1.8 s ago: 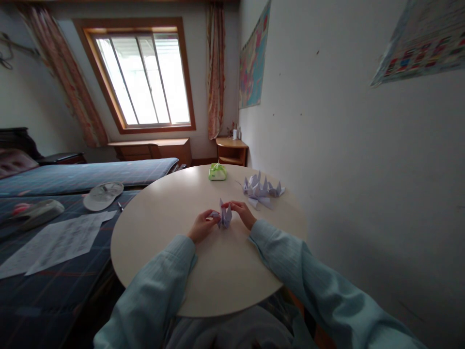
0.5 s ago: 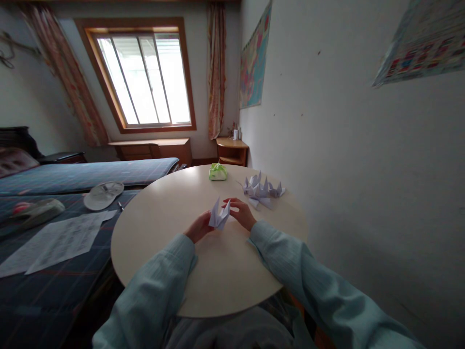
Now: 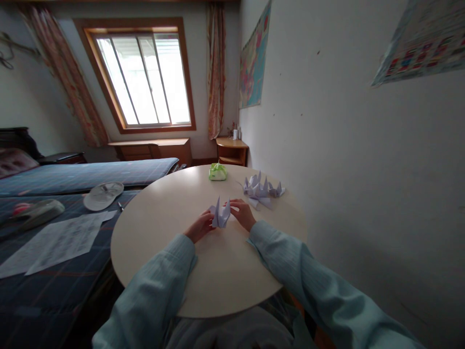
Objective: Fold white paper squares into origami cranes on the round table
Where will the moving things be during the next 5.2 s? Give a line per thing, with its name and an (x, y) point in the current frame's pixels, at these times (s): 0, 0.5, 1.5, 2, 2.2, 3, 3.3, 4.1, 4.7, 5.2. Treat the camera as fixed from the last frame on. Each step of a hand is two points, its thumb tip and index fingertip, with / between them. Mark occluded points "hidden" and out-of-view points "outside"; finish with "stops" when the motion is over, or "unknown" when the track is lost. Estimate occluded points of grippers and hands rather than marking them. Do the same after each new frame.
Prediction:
right hand: (227, 207)/(223, 207) (227, 212)/(223, 214) (229, 209)/(224, 208) (225, 209)/(221, 205) (224, 210)/(222, 203) (227, 211)/(224, 211) (227, 213)/(224, 213) (227, 217)/(226, 214) (226, 214)/(226, 213) (228, 214)/(229, 216)

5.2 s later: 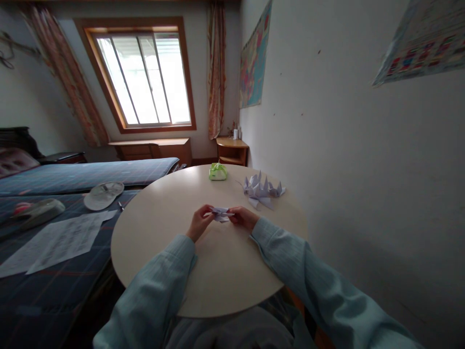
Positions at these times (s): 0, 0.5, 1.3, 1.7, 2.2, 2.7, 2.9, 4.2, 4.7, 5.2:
white origami crane: (221, 213) (221, 216) (216, 204) (218, 206) stops
right hand: (229, 213)/(230, 216) (229, 216)/(234, 217) (231, 200)/(227, 217) (230, 200)/(225, 217) (227, 205)/(224, 217) (224, 217)/(225, 215) (225, 214)/(225, 211) (226, 210)/(225, 211) stops

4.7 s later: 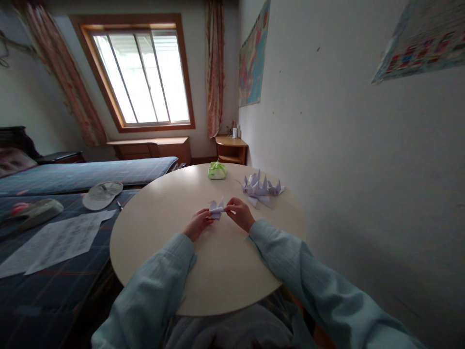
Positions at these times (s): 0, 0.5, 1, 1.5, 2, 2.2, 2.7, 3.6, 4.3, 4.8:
right hand: (226, 210)/(223, 214) (226, 209)/(224, 213) (229, 201)/(227, 201) (222, 211)/(221, 209) (225, 208)/(225, 205) (226, 206)/(225, 206) (228, 204)/(226, 204) (229, 205)/(227, 212) (227, 213)/(230, 217) (227, 218)/(231, 218)

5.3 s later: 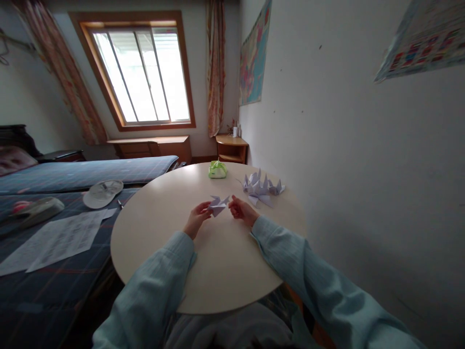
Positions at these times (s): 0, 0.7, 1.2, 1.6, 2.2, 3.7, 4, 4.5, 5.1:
white origami crane: (218, 207) (220, 209) (221, 209) (220, 209) (220, 209) (221, 208) (221, 208) (230, 196) (240, 189)
left hand: (214, 210)/(213, 204) (218, 215)/(214, 210) (217, 212)/(218, 211) (215, 211)/(214, 213) (214, 214)/(211, 215) (216, 213)/(214, 215) (216, 212)/(214, 213) (211, 207)/(211, 208) (215, 214)/(217, 215)
right hand: (231, 197)/(230, 207) (228, 202)/(228, 201) (224, 208)/(224, 208) (224, 209)/(226, 210) (226, 211)/(227, 212) (224, 208)/(224, 211) (225, 208)/(225, 210) (235, 199)/(234, 199) (237, 200)/(238, 200)

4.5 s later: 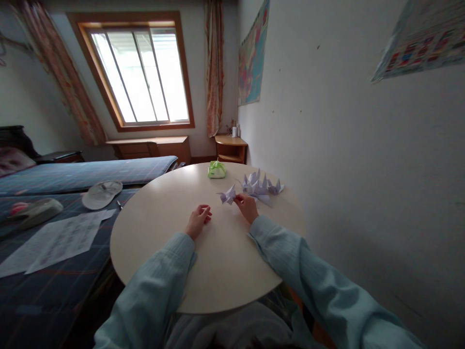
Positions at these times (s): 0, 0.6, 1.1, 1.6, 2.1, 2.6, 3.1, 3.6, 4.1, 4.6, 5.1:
white origami crane: (230, 196) (239, 189) (239, 189) (239, 189) (239, 189) (236, 193) stops
white origami crane: hidden hidden hidden hidden hidden (252, 184) (252, 184) (252, 182) (249, 182) (218, 200) (215, 203)
left hand: (211, 207)/(210, 208) (214, 215)/(216, 215) (214, 218)/(218, 220) (217, 216)/(218, 219) (219, 213)/(216, 219) (219, 213)/(216, 219) (218, 213)/(216, 219) (218, 213)/(216, 218) (219, 213)/(216, 219) (214, 209)/(214, 201) (209, 211)/(212, 206)
right hand: (234, 199)/(233, 199) (236, 200)/(237, 200) (231, 210)/(232, 211) (233, 206)/(232, 207) (253, 193)/(251, 191) (255, 196)/(251, 194) (250, 198)/(248, 195) (254, 192)/(252, 188) (252, 189)/(252, 186) (223, 203)/(224, 199) (223, 204)/(220, 205)

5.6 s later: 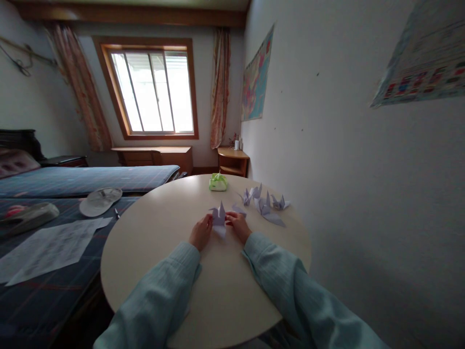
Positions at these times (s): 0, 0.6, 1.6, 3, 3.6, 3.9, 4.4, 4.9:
white origami crane: (219, 217) (219, 217) (220, 219) (218, 214) (217, 210) (221, 206) stops
left hand: (211, 220)/(215, 220) (211, 218)/(215, 219) (213, 223)/(216, 213) (215, 219)/(213, 217) (214, 218)/(210, 208) (218, 222)/(213, 206) (217, 221)/(215, 213) (214, 219)/(212, 216)

